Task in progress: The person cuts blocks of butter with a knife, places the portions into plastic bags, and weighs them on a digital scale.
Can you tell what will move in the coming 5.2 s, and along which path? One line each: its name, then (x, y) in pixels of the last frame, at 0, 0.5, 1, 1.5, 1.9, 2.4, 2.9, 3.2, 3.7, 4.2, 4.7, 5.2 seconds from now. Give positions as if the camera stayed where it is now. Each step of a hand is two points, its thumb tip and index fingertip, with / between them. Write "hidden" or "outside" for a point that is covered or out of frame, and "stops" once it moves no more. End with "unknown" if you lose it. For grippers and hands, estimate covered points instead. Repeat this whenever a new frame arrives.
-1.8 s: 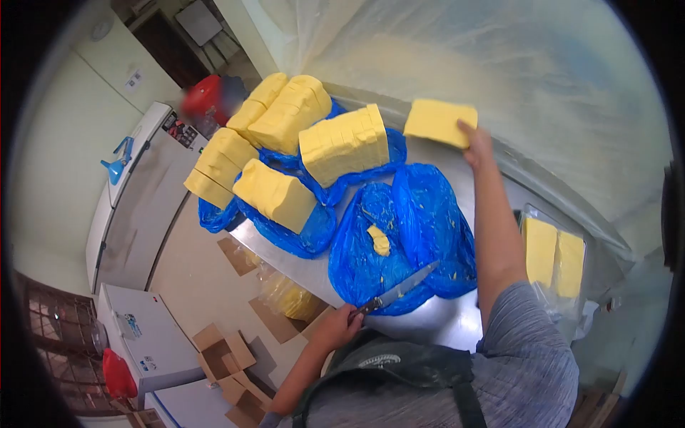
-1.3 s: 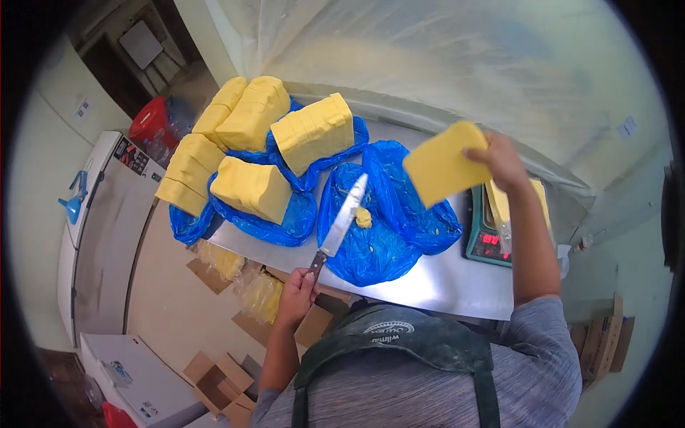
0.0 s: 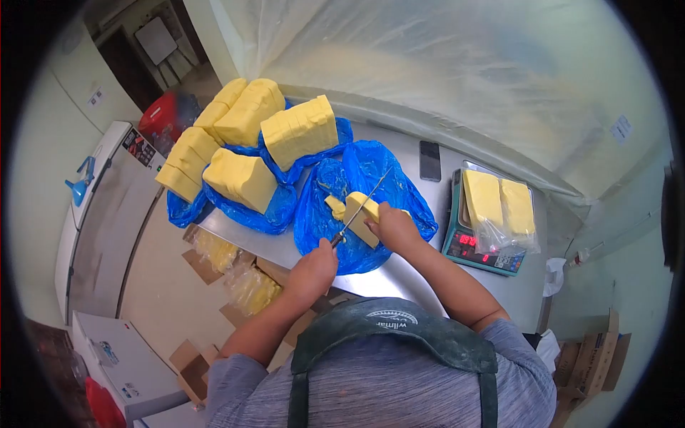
kitchen knife with a dark handle: (360, 209) (343, 238) (338, 249) (360, 242) (394, 246) stops
yellow butter slab: (366, 218) (371, 223) (391, 205) stops
wide butter strip: hidden (351, 210) (340, 207) (542, 246) (546, 305) (532, 298) (537, 278) (530, 257) (505, 200) hidden hidden hidden
left hand: (335, 252)/(325, 255) (327, 263)/(322, 265) (330, 262)/(322, 263) (336, 256)/(322, 240) (478, 272)/(484, 268) (504, 237)/(511, 230) (502, 229)/(522, 217) (503, 229)/(526, 218) (512, 242)/(538, 231) (513, 160)/(497, 176) (520, 182)/(500, 175) (521, 182)/(515, 165)
right hand: (369, 223)/(383, 216) (371, 220)/(385, 212) (335, 220)/(342, 206) (551, 234)/(542, 218) (558, 307)/(549, 299) (528, 309)/(541, 288) (534, 295)/(541, 278) (525, 271)/(534, 257) (490, 216)/(505, 199) (498, 209)/(506, 194) (490, 213)/(502, 196) (480, 212)/(500, 198)

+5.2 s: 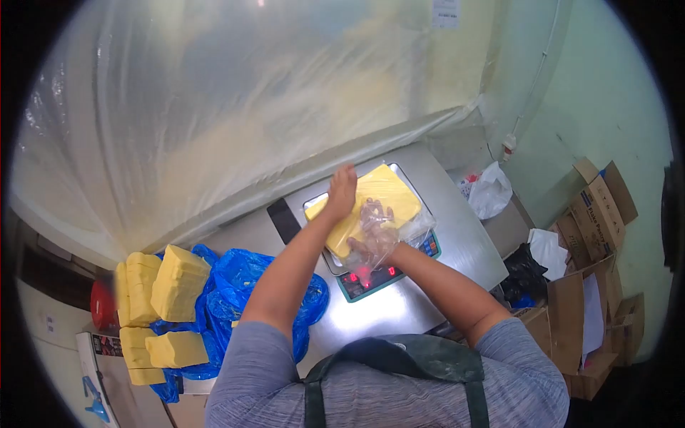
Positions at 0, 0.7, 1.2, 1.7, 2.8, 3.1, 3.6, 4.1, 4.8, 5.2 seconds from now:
kitchen knife with a dark handle: (267, 368) (267, 368) (259, 356) (249, 365) (195, 390) (211, 390) (222, 380) (251, 374) (263, 377) (270, 367)
yellow butter slab: (278, 292) (278, 292) (278, 292) (281, 300) (266, 331) (262, 334) (267, 334) (280, 338) (286, 304) (286, 304)
narrow butter stick: hidden hidden hidden hidden hidden hidden hidden (257, 335) (257, 358) (407, 268)
left hand: (366, 180)/(351, 165) (361, 281)/(359, 262) (264, 373)/(258, 377) (269, 376)/(270, 379) (234, 400)/(240, 397) (246, 394)/(244, 389) (257, 389)/(256, 391) (273, 375)/(274, 377) (278, 372)/(275, 374) (274, 373)/(259, 371)
right hand: (348, 244)/(362, 208) (347, 238)/(361, 206) (346, 329)/(336, 325) (262, 288)/(280, 271) (261, 342)/(263, 326) (257, 348)/(258, 331) (267, 349)/(272, 339) (268, 345)/(275, 333) (263, 358)/(250, 347) (419, 253)/(407, 250)

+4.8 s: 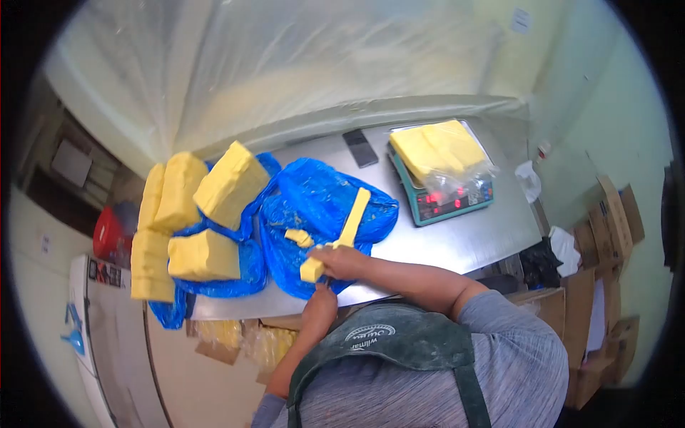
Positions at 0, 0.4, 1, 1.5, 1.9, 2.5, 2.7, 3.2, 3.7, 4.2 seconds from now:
kitchen knife with a dark handle: (327, 281) (350, 259) hidden hidden hidden hidden hidden hidden hidden hidden
narrow butter stick: (316, 266) (492, 178) (494, 214) (474, 169) (471, 168) hidden hidden hidden hidden hidden
left hand: (330, 290)/(323, 294) (335, 282)/(316, 280) (454, 190)/(457, 165) (450, 190)/(465, 159) (452, 193)/(464, 163) (450, 192)/(459, 162) (452, 192)/(460, 162) (445, 191)/(456, 159) (449, 191)/(456, 155) (440, 188)/(452, 153)
right hand: (323, 266)/(311, 252) (503, 165)/(492, 164) (502, 212)/(491, 202) (473, 165)/(474, 165) (471, 164)/(476, 169) (448, 176)/(459, 175) (448, 170)/(456, 175) (459, 161)/(466, 159) (444, 177)/(446, 165) (448, 184)/(446, 166)

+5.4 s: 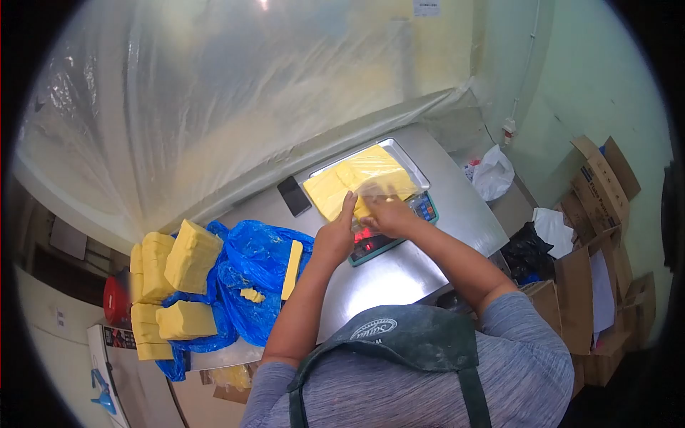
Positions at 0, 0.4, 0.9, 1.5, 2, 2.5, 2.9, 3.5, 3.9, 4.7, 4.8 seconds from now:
kitchen knife with a dark handle: hidden (273, 320) (276, 318) (273, 316) (277, 306) (278, 311) stops
yellow butter slab: (292, 270) (292, 270) (290, 272) (279, 286) (287, 282) (288, 287) stops
short butter piece: hidden hidden hidden hidden hidden (280, 263) (402, 232) hidden hidden hidden hidden
left hand: (347, 234)/(351, 194) (336, 294)/(341, 273) (280, 341)/(272, 340) (277, 342)/(273, 342) (276, 341)/(271, 341) (274, 342)/(255, 336) (342, 295)/(341, 283) (351, 241)/(337, 212) (348, 240)/(330, 211) (265, 344)/(259, 340) (270, 345)/(263, 341)
right hand: (366, 217)/(372, 197) (374, 244)/(364, 228) (288, 255)/(295, 238) (269, 286)/(274, 270) (277, 278)/(281, 267) (277, 271)/(275, 245) (406, 240)/(404, 219) (357, 232)/(347, 223) (357, 232)/(351, 224) (340, 294)/(330, 287) (321, 299)/(311, 291)

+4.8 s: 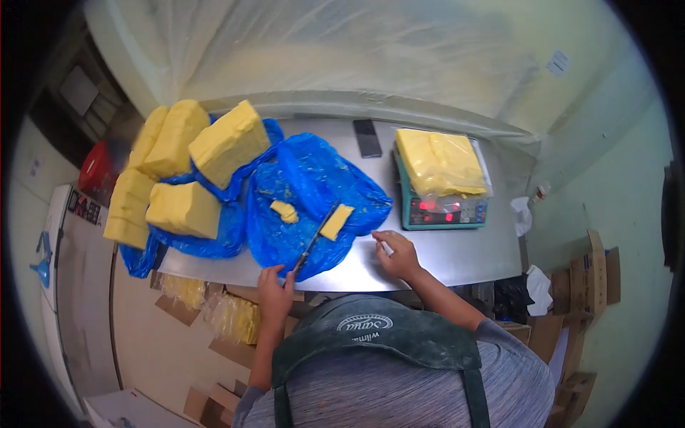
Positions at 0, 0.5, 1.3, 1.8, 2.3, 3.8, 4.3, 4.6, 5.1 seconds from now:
lumpy butter scrap: (285, 212) (282, 209) (414, 218) (435, 199) (435, 201) hidden hidden hidden hidden
small butter bit: hidden hidden (279, 207) (279, 207) (279, 207) (279, 207) (275, 204) (283, 187) (281, 181)
left hand: (288, 275)/(280, 268) (293, 283)/(288, 271) (316, 258)/(307, 238) (435, 198)/(423, 171) (426, 198)/(420, 170) (280, 254)/(278, 249) (271, 288)/(268, 285) (251, 285)/(250, 282) (265, 251)/(263, 247)
right hand: (380, 245)/(375, 233) (275, 222)/(281, 202) (413, 223)/(412, 206) (440, 204)/(441, 191) (438, 205)/(442, 193) (404, 224)/(400, 216) (274, 213)/(274, 197) (277, 194)/(278, 187) (289, 184)/(284, 167)

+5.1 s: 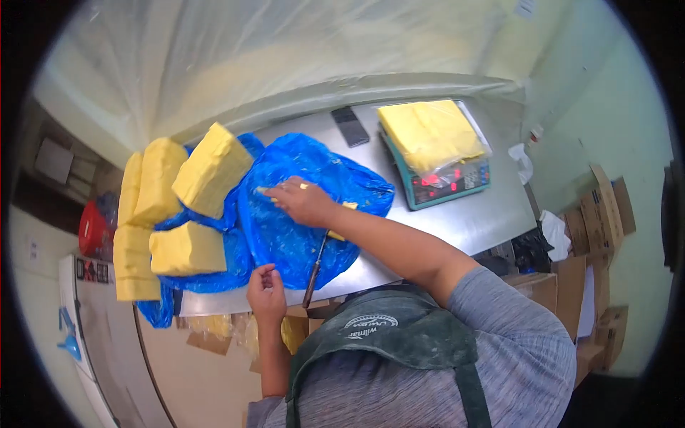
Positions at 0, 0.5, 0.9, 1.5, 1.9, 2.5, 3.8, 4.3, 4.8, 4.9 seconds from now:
small butter bit: (274, 198) (412, 190) (475, 172) (446, 151) hidden hidden hidden hidden hidden hidden
left hand: (278, 273)/(275, 268) (332, 247)/(327, 241) (460, 155)/(457, 142) (462, 138)/(456, 137) (429, 142)/(415, 118) (415, 177)/(430, 144) (302, 322)/(280, 321) (277, 294)/(256, 285) (286, 269)/(266, 256) (291, 264)/(271, 250)
right hand: (282, 198)/(272, 183) (413, 198)/(411, 172) (481, 181)/(482, 165) (451, 152)/(447, 141) (471, 192)/(471, 170) (491, 210)/(492, 194) (357, 225)/(344, 209) (349, 220)/(340, 209) (354, 215)/(349, 211) (353, 209)/(350, 205)

